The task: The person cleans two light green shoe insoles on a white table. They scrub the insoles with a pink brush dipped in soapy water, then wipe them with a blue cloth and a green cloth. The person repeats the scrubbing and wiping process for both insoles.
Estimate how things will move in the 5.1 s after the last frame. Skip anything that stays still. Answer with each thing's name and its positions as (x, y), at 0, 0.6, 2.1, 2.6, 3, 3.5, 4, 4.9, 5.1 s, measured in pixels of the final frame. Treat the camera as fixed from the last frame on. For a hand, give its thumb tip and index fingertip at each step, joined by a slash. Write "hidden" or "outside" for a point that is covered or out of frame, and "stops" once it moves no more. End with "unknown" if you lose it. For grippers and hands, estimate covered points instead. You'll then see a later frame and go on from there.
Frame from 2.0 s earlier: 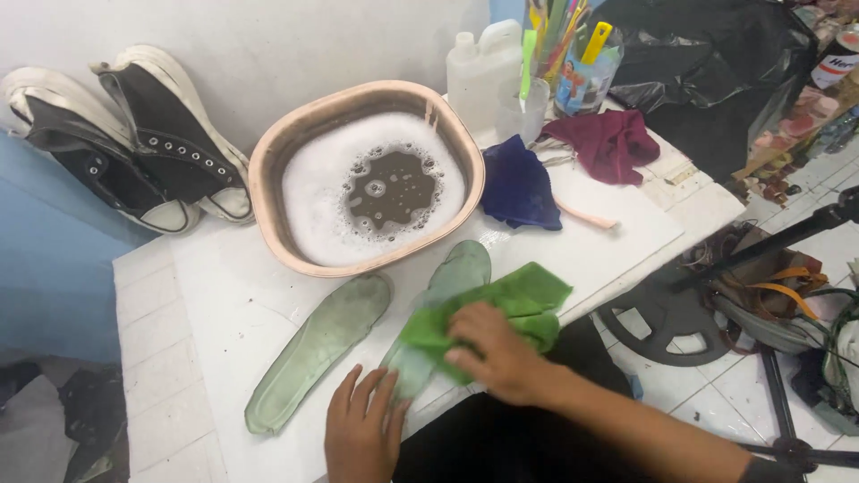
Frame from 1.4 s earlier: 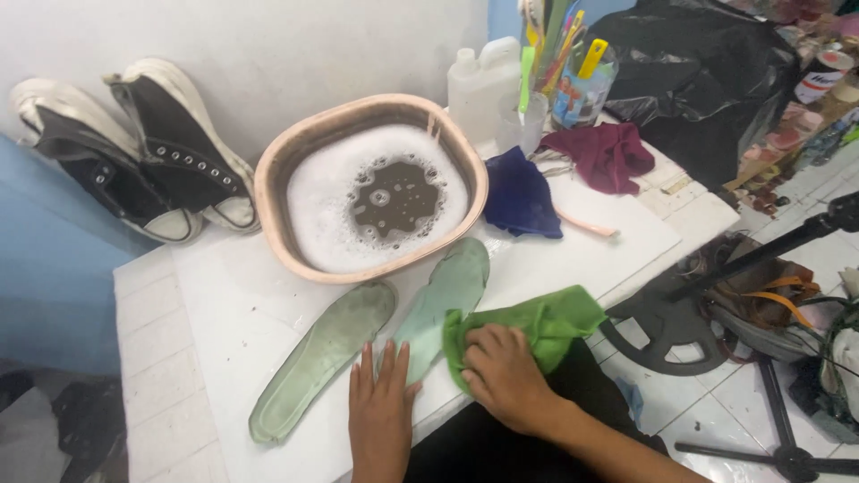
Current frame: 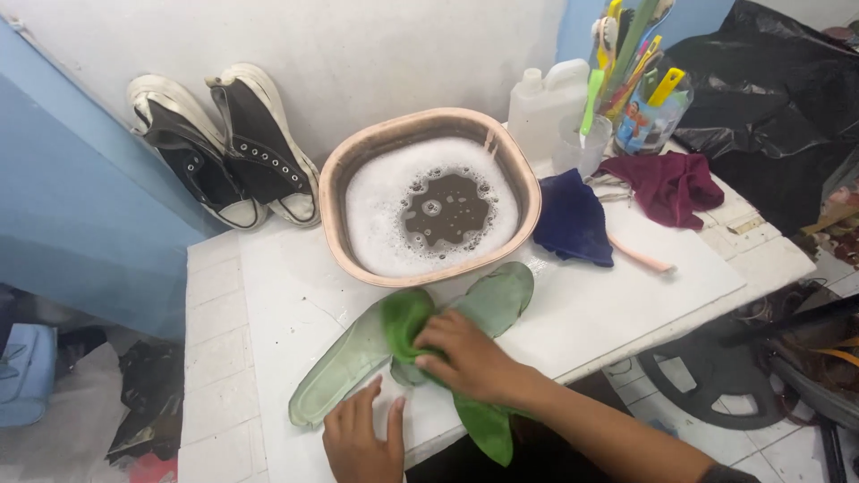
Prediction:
green cloth: (450, 376) (460, 400) (416, 386) (447, 396) (464, 380) (454, 379) (476, 379) (584, 337) (560, 329)
light green insole: (470, 315) (455, 319) (484, 307) (498, 337) (489, 320) (492, 319) (483, 301) (331, 434) (307, 459)
left hand: (403, 403)/(383, 386) (419, 392)/(370, 361) (467, 380)/(444, 344) (458, 393)/(452, 370) (431, 373)/(420, 379) (429, 400)/(416, 391) (523, 461)/(508, 443) (313, 419)/(317, 431) (292, 453)/(293, 457)
right hand: (423, 365)/(421, 355) (432, 373)/(434, 382) (476, 385)/(467, 353) (506, 409)/(497, 396) (497, 417)/(492, 398) (459, 404)/(472, 398) (499, 377)/(491, 372) (606, 304)/(606, 288) (503, 316)/(521, 279)

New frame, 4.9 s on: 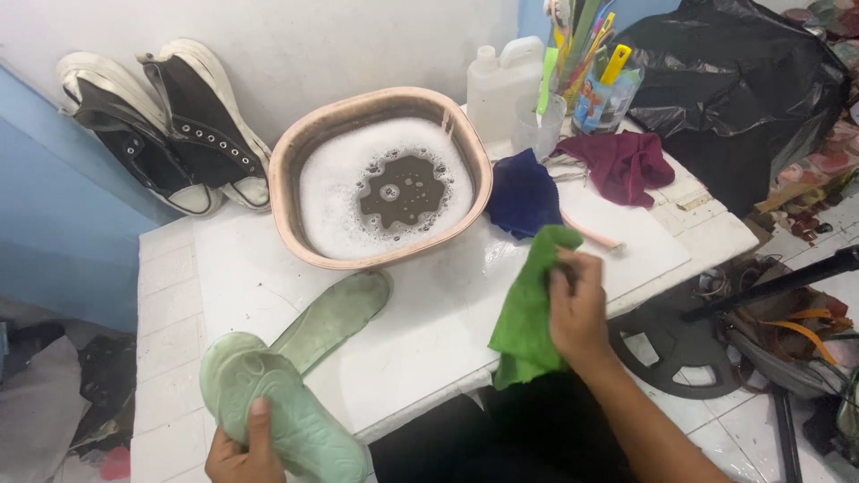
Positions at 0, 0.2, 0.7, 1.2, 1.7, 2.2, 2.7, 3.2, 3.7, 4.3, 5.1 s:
green cloth: (532, 309) (512, 302) (394, 402) (466, 422) (509, 436) (440, 351) (445, 346) (461, 335) (465, 309) stops
light green insole: (279, 413) (259, 438) (253, 433) (420, 416) (416, 429) (364, 343) (350, 310) (392, 368) (420, 357) (431, 336) (425, 348)
pink brush: (588, 235) (588, 235) (588, 235) (588, 235) (588, 235) (588, 235) (588, 235) (588, 235) (588, 235) (580, 229) (637, 162)
left hand: (261, 399)/(268, 410) (240, 434)/(245, 438) (237, 434)/(236, 421) (401, 408)/(418, 393) (402, 438)/(388, 434) (365, 324)/(349, 343) (355, 311)/(377, 311) (401, 335)/(405, 330) (372, 340)/(365, 327) (469, 386)/(461, 350) (532, 357)/(519, 310)
right hand: (552, 276)/(554, 260) (455, 291)/(475, 254) (380, 398)/(362, 395) (452, 417)/(437, 364) (509, 409)/(486, 424) (464, 338)/(462, 301) (494, 333)/(504, 294) (462, 315)/(449, 278) (499, 309)/(493, 293) (576, 233)/(580, 220) (707, 145)/(681, 155)

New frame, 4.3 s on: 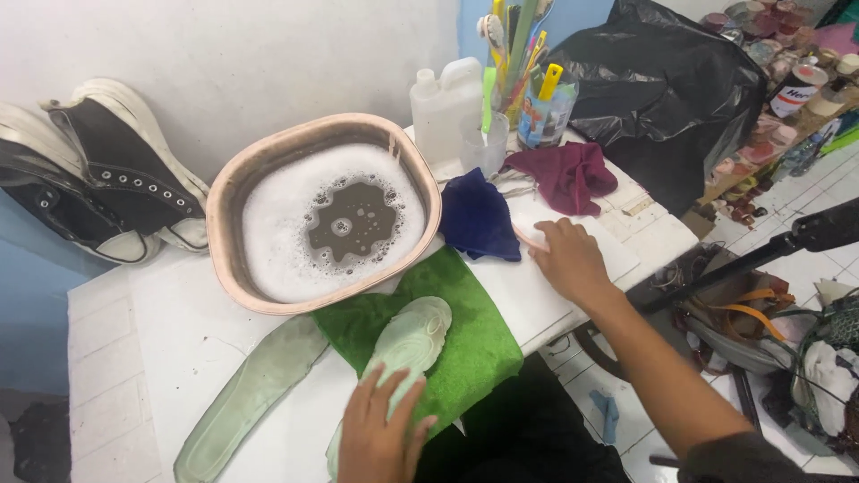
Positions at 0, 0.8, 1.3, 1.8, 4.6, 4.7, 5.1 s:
light green insole: (393, 373) (390, 384) (390, 384) (390, 384) hidden (434, 357) (423, 357)
pink brush: (534, 244) (576, 178) (564, 150) (404, 206) (618, 17) (625, 21) (654, 96)
left hand: (437, 422)/(425, 385) (500, 379)/(482, 334) (499, 380)/(485, 337) (499, 383)/(490, 339) unknown
right hand: (531, 249)/(533, 236) (639, 159)/(617, 170) (602, 140)/(603, 159) (405, 209)/(413, 200) (632, 25)/(622, 26) (633, 25)/(627, 25) (665, 98)/(667, 117)

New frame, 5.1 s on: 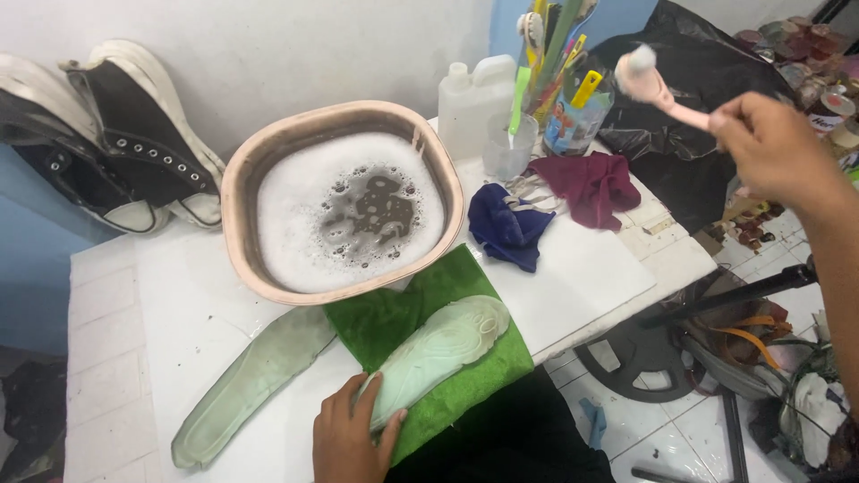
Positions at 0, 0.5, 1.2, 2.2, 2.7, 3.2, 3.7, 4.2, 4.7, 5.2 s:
green cloth: (429, 342) (429, 342) (429, 342) (429, 342) (391, 347) (415, 330) stops
light green insole: (429, 356) (425, 346) (420, 346) (424, 356) (417, 382) (430, 353) stops
pink brush: (705, 119) (496, 323) (479, 319) (484, 355) (463, 370) (479, 356) (487, 316) (469, 337) (487, 294) (488, 317)
left hand: (402, 414)/(379, 378) (407, 419)/(397, 399) (402, 414)/(396, 399) (439, 434)/(417, 404) (435, 424)/(424, 397) (440, 432)/(424, 378) (456, 416)/(428, 362) (448, 395)/(427, 358) (445, 388)/(429, 356) (442, 384)/(427, 359)
right hand: (716, 122)/(714, 141) (491, 327)/(485, 317) (484, 329)/(476, 322) (475, 362)/(473, 350) (480, 381)/(424, 366) (470, 372)/(449, 351) (494, 323)/(451, 302) (473, 348)/(431, 328) (490, 300)/(452, 280) (495, 325)/(455, 311)

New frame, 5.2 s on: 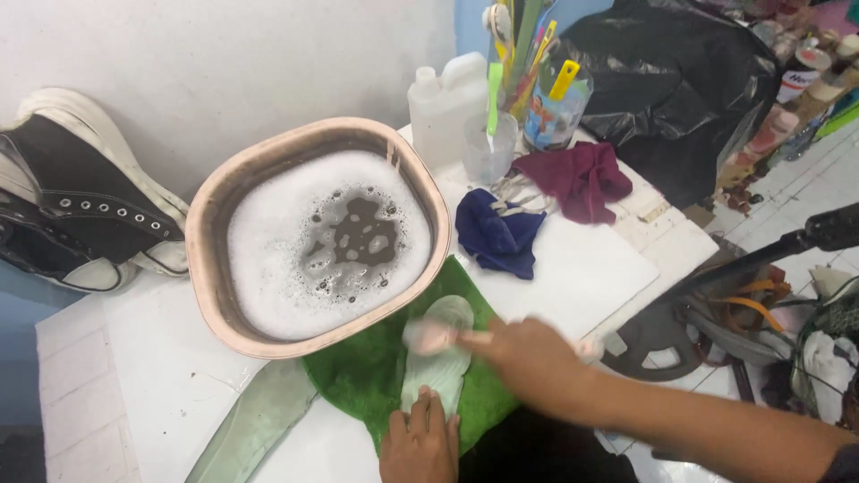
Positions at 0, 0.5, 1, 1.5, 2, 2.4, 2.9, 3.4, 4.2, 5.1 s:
light green insole: (434, 376) (433, 375) (444, 388) (447, 392) (446, 386) (448, 383) (450, 381) (452, 384) stops
pink brush: (494, 342) (504, 319) (508, 311) (506, 330) (511, 331) (528, 307) (539, 356) (541, 340) (535, 334) (487, 241)
left hand: (453, 417)/(434, 393) (452, 410)/(428, 385) (437, 380)/(432, 357) (440, 385)/(435, 361) (439, 382)/(435, 360) (438, 380)/(435, 358) (460, 388)/(440, 355) (462, 388)/(439, 361) (464, 387)/(442, 353) (469, 384)/(441, 323)
right hand: (502, 350)/(458, 341) (510, 323)/(455, 309) (515, 316)/(465, 304) (522, 337)/(466, 332) (525, 338)/(470, 332) (528, 309)/(480, 301) (550, 363)/(491, 362) (551, 343)/(494, 345) (531, 342)/(496, 344) (468, 279)/(478, 261)

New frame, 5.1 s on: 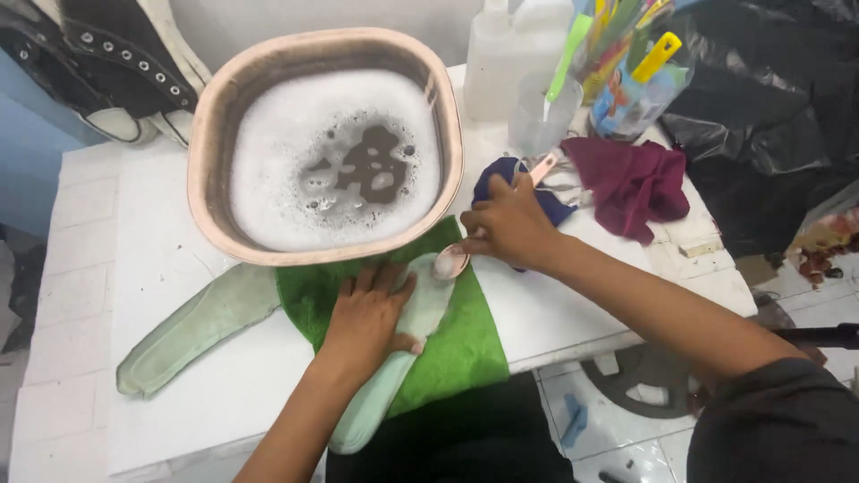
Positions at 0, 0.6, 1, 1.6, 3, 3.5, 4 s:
pink brush: (494, 217) (490, 202) (490, 208) (497, 198) (481, 237) (521, 245) (477, 272)
left hand: (416, 349)/(413, 281) (418, 346)/(413, 278) (417, 351)/(414, 282) (415, 351)/(411, 282) (412, 356)/(405, 286) (378, 392)/(354, 362) (394, 413)/(360, 367)
right hand: (459, 248)/(476, 234) (454, 239)/(472, 222) (459, 244)/(474, 229) (465, 233)/(480, 215) (435, 274)/(458, 259) (458, 263)/(484, 261) (418, 324)/(445, 306)

